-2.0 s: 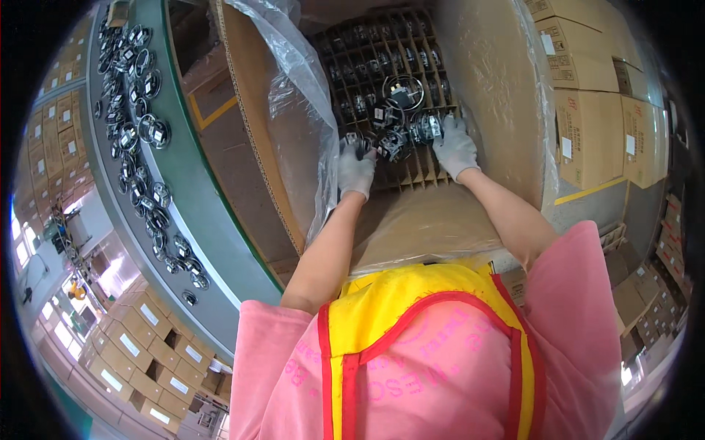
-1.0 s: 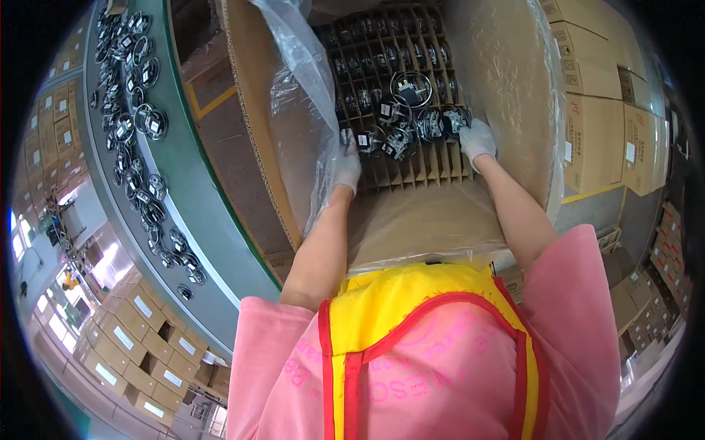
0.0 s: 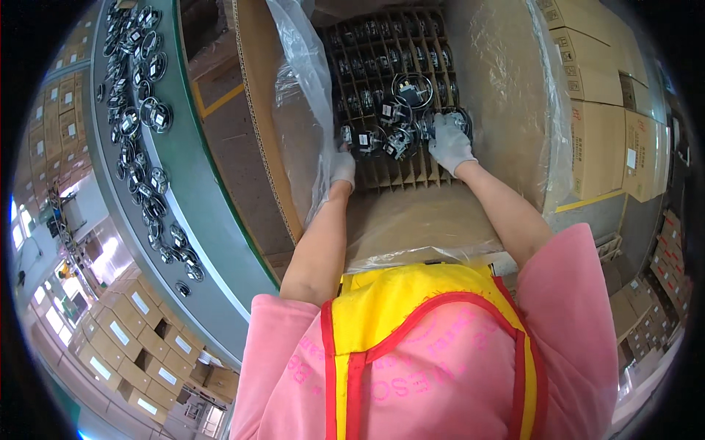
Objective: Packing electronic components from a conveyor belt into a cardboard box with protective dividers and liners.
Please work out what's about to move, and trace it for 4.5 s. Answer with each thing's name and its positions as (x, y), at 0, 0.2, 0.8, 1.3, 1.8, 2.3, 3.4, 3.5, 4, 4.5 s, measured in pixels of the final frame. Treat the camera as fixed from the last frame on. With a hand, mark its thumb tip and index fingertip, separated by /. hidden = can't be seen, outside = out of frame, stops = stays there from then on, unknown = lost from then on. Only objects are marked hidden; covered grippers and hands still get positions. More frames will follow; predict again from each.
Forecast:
thermostat with coiled metal tube: (412, 91) (412, 91) (412, 91) (412, 91) (412, 91) (406, 97) (404, 130) (404, 131) (410, 128) (408, 121)
thermostat with coiled metal tube: (390, 112) (390, 112) (390, 112) (390, 112) (390, 112) (390, 112) (390, 112) (390, 112) (348, 101) (351, 99)
left hand: (344, 144)/(338, 139) (360, 143)/(344, 133) (379, 148)/(363, 133) (379, 151)/(373, 135) (361, 146)/(352, 139) (392, 147)/(374, 128) (378, 134)/(368, 130) (372, 136)/(364, 133) (351, 105)/(325, 95) (353, 105)/(328, 96)
right hand: (434, 139)/(440, 120) (438, 139)/(439, 134) (441, 133)/(440, 131) (456, 111)/(462, 97) (448, 122)/(456, 118) (408, 97)/(413, 96) (401, 145)/(405, 138) (401, 143)/(405, 136) (415, 131)/(415, 131) (414, 134)/(416, 126)

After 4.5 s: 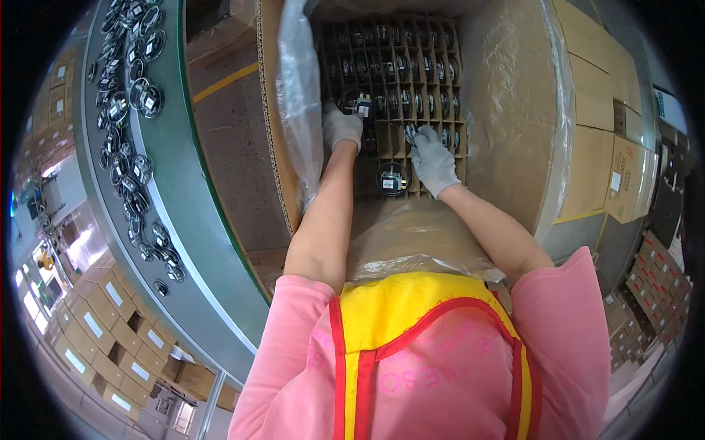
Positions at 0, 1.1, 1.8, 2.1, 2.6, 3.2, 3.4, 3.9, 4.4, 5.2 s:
clear plastic box liner: (298, 99) (298, 99) (298, 99) (298, 99) (298, 99) (308, 80) (317, 73) (335, 60) (337, 60) (344, 61)
thermostat with coiled metal tube: (357, 107) (380, 140) (375, 143) hidden hidden hidden hidden hidden hidden hidden
thermostat with coiled metal tube: (392, 180) (392, 180) (402, 140) (402, 137) hidden hidden hidden hidden hidden hidden
left hand: (356, 113)/(330, 100) (384, 144)/(376, 137) (378, 145)/(374, 141) (399, 147)/(393, 138) (369, 118)/(369, 117) (364, 112)/(365, 103) (343, 110)/(343, 103) (346, 108)/(339, 101) (349, 111)/(344, 106) (350, 111)/(345, 111)
right hand: (416, 149)/(418, 141) (410, 147)/(422, 148) (408, 147)/(414, 147) (405, 155)/(407, 152) (440, 142)/(431, 141) (519, 151)/(510, 153) (528, 159)/(520, 163) (544, 161)/(536, 172) (569, 153)/(562, 169) (608, 149)/(605, 178)

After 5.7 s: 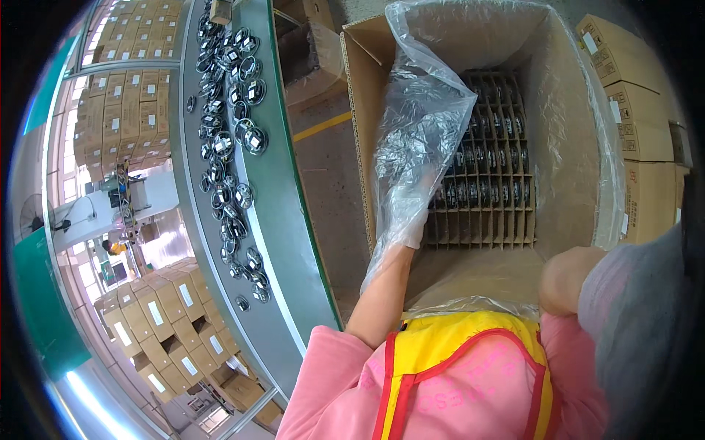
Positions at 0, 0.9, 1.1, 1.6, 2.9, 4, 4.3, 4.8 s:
clear plastic box liner: (421, 132) (408, 135) (402, 121) (380, 151) (357, 27) stops
thermostat with coiled metal tube: hidden hidden hidden hidden (269, 274) (268, 329) stops
thermostat with coiled metal tube: hidden hidden hidden hidden (262, 286) (250, 313) stops
thermostat with coiled metal tube: hidden hidden hidden hidden hidden (256, 271) (246, 275) (236, 289)
thermostat with coiled metal tube: hidden hidden hidden hidden (240, 179) (240, 179) (240, 179) (240, 213)
left hand: (430, 174)/(426, 172) (402, 229)/(400, 201) (386, 256)/(360, 234) (399, 287)/(387, 273) (281, 263)/(260, 266) (265, 315)/(258, 316) (240, 277)/(235, 279) (238, 277)/(230, 277)
right hand: (650, 185)/(649, 224) (438, 68)/(436, 61) (491, 59)/(489, 57) (336, 46)/(333, 40) (257, 166)/(248, 152) (237, 208)/(237, 204) (207, 199)/(203, 193) (219, 224)/(220, 217)

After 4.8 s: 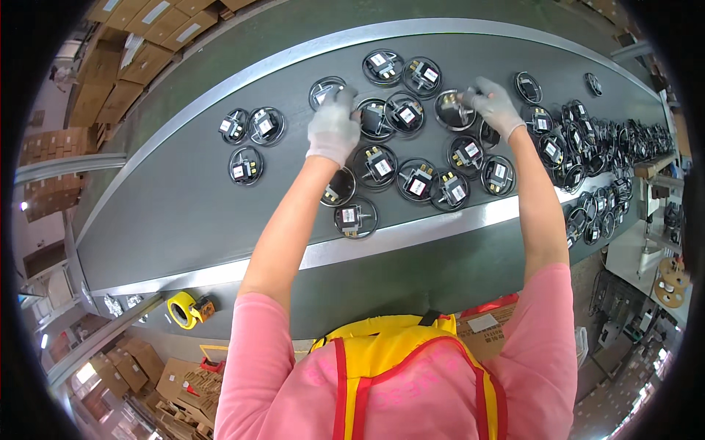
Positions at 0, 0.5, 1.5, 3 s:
thermostat with coiled metal tube: (246, 166) (246, 166) (246, 166) (223, 155)
thermostat with coiled metal tube: (373, 119) (357, 122) (278, 182) (264, 164)
thermostat with coiled metal tube: (337, 186) (337, 186) (300, 196) hidden
thermostat with coiled metal tube: (355, 218) (355, 218) (355, 218) (307, 169)
thermostat with coiled metal tube: (489, 130) (467, 151) (460, 157) (460, 157)
left hand: (357, 113)/(352, 91) (353, 113)/(342, 103) (292, 210)/(284, 201) (235, 158)/(235, 156)
right hand: (464, 93)/(469, 90) (460, 123)/(462, 117) (394, 189)/(385, 173) (316, 191)/(315, 170)

